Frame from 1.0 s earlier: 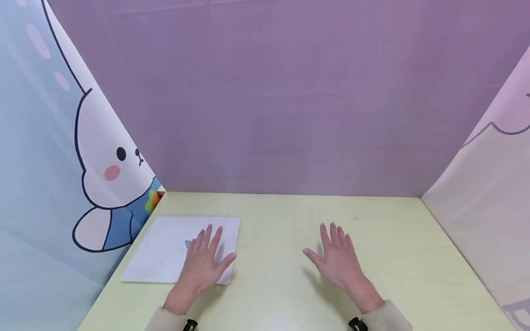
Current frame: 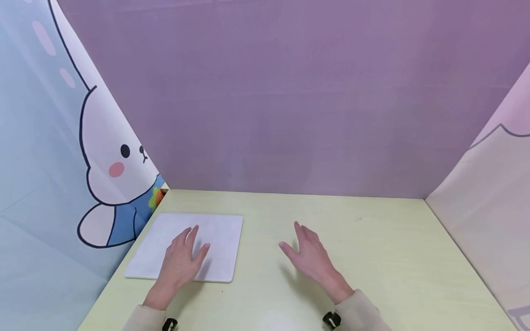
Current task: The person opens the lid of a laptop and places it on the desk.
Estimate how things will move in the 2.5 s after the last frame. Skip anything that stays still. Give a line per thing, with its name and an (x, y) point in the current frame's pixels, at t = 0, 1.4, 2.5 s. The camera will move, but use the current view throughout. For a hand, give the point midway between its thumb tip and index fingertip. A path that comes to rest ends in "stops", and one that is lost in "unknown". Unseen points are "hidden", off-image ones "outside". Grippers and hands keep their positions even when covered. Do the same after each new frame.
left hand: (200, 236) (174, 232) (154, 232)

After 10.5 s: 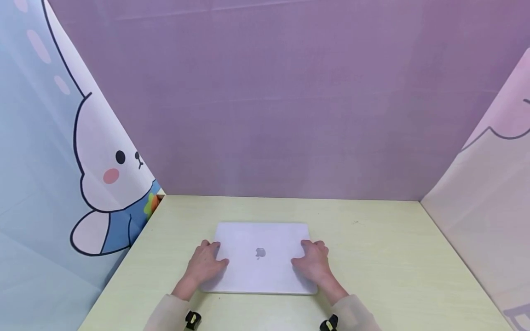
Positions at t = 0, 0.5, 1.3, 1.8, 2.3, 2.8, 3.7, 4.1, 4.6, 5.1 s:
silver Apple laptop: (261, 257) (267, 258) (276, 260) (281, 260) (287, 260) (292, 260) (301, 261) stops
left hand: (220, 253) (226, 254) (236, 256) (240, 256) (246, 257) (251, 258) (259, 260) (260, 261) (259, 265) (260, 269)
right hand: (297, 253) (304, 254) (313, 256) (318, 256) (323, 256) (328, 257) (337, 257) (339, 257) (340, 260) (336, 269)

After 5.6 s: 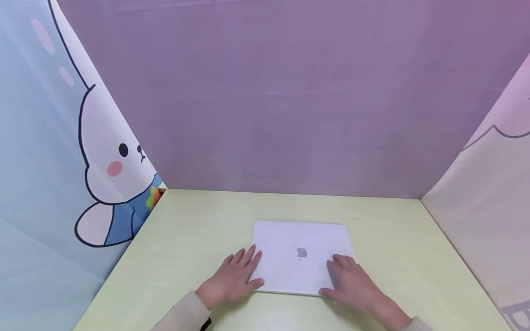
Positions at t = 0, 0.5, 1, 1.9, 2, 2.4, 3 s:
right hand: (323, 278) (315, 281) (311, 280) (313, 280) (313, 279) (312, 282) (314, 279)

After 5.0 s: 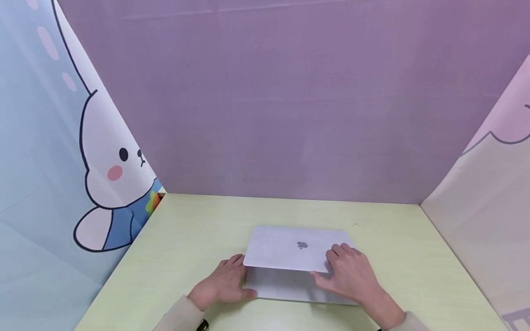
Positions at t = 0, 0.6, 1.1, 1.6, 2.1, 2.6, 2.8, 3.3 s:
right hand: (324, 271) (324, 266) (323, 259) (324, 251) (323, 242) (323, 234) (323, 232) (323, 228)

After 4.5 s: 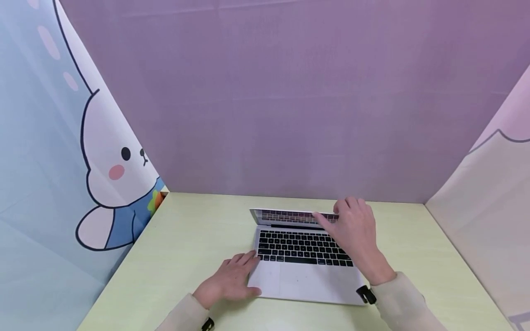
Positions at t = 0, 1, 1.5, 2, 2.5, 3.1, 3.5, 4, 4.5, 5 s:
silver Apple laptop: (305, 254) (306, 250) (305, 247) (305, 246) stops
right hand: (325, 217) (323, 206) (321, 201) (321, 196) (320, 193) (319, 189) (319, 187) (319, 185) stops

